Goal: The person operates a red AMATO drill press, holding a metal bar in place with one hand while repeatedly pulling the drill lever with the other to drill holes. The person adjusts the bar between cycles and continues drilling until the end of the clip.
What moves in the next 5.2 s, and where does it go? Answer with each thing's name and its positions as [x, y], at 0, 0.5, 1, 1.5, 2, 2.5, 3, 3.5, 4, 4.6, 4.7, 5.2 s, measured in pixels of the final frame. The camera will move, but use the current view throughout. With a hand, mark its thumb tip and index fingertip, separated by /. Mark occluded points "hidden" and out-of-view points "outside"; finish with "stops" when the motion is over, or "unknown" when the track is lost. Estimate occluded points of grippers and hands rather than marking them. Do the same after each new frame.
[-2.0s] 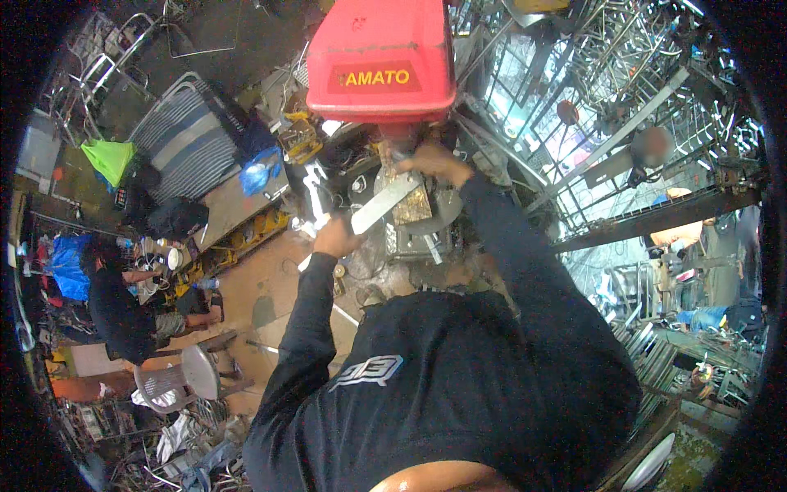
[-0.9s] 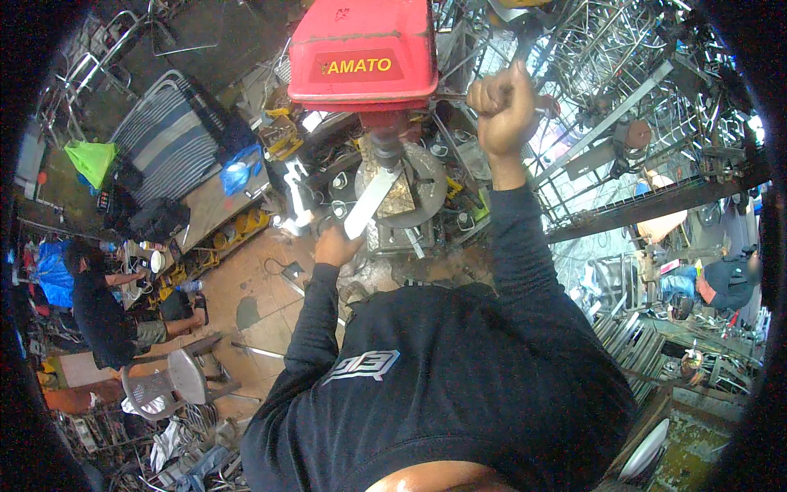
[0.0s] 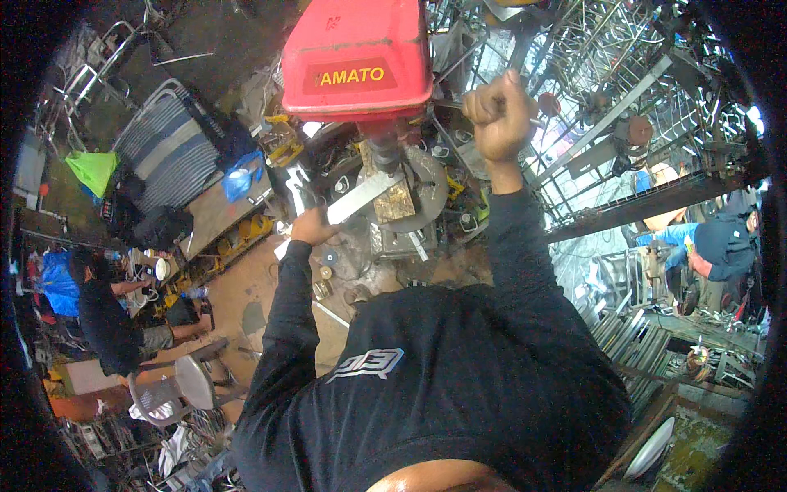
flat metal bar: [343, 208] [349, 213] [354, 218] [345, 213] [356, 220] [351, 217] [350, 223] [352, 223] [355, 220] [340, 207] [338, 204] [338, 201]
drill press feed lever: [462, 106] [460, 49] [460, 49] [460, 49] [460, 49] [460, 49] [460, 49] [460, 49] [466, 97] [465, 103] [464, 102] [456, 55]
left hand: [343, 226]/[325, 218] [350, 234]/[334, 225] [352, 240]/[338, 231] [349, 232]/[331, 224] [354, 237]/[339, 229] [351, 236]/[335, 226] [350, 238]/[335, 228] [352, 244]/[337, 230] [353, 239]/[340, 226] [334, 223]/[323, 212] [332, 221]/[322, 210] [330, 217]/[322, 206]
right hand: [514, 69]/[495, 105] [510, 123]/[499, 120] [373, 171]/[370, 151] [388, 168]/[410, 135] [372, 169]/[370, 151] [362, 164]/[398, 131] [386, 177]/[373, 161] [524, 117]/[517, 99] [522, 61]/[515, 101] [520, 74]/[510, 114] [520, 74]/[511, 114] outside/[482, 16]

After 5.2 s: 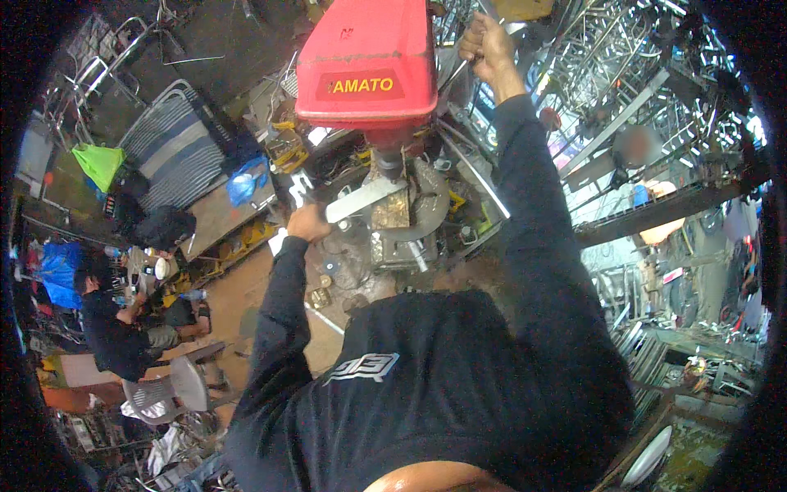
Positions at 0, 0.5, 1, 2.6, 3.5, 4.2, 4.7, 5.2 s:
drill press feed lever: [460, 69] [466, 89] [465, 91] [462, 73] [460, 79] [450, 80] stops
right hand: [477, 10]/[485, 32] [506, 29]/[508, 63] [510, 29]/[508, 64] [502, 12]/[500, 38] [501, 15]/[497, 39] [491, 11]/[489, 37] stops

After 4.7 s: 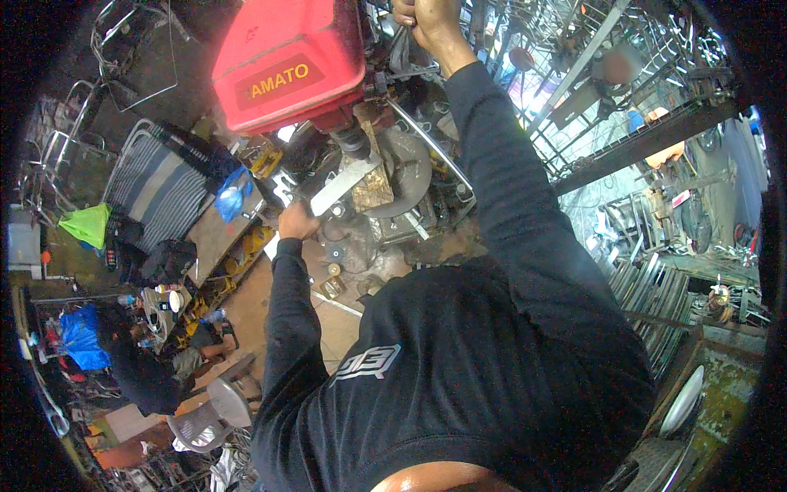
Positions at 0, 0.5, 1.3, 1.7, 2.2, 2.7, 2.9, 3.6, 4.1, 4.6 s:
flat metal bar: [322, 202] [320, 198] [329, 188] [331, 203] [357, 240] [456, 264] [450, 287] [543, 288] [538, 302] [606, 253]
drill press feed lever: [396, 42] [396, 41] outside hidden hidden hidden hidden hidden hidden hidden
left hand: [323, 215]/[306, 209] [320, 212]/[304, 208] [319, 206]/[313, 198] [324, 219]/[316, 209] [345, 267]/[338, 249] [425, 284]/[432, 275] [398, 276]/[406, 272] [280, 76]/[265, 72] [437, 246]/[426, 232] [496, 207]/[490, 197]
right hand: outside outside outside outside [492, 97]/[490, 93] [453, 272]/[440, 271] [480, 274]/[470, 272] [547, 279]/[541, 269] [546, 288]/[541, 287] [597, 253]/[596, 247]

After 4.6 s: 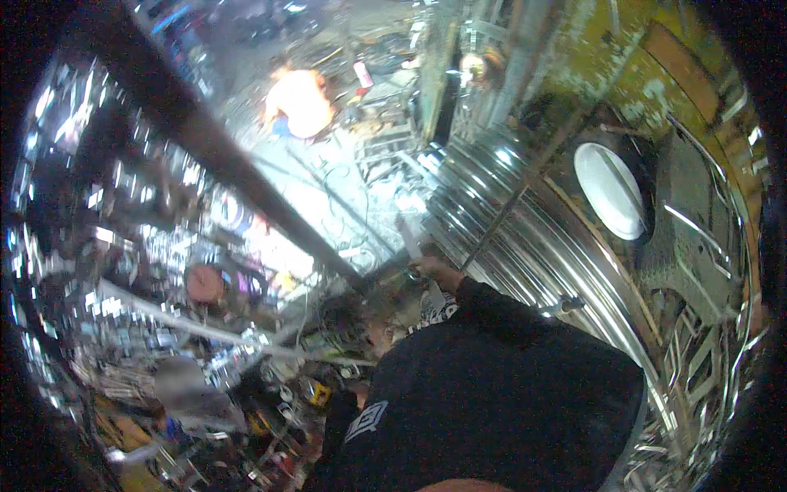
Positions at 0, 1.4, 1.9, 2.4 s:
flat metal bar: [416, 255] [418, 203] [392, 178] [390, 171]
left hand: [364, 370]/[354, 369] [336, 327]/[333, 332] [342, 337]/[342, 344] [345, 251]/[344, 258]
right hand: [415, 270]/[409, 267] [404, 222]/[407, 220] [390, 184]/[393, 186] [398, 175]/[403, 177]

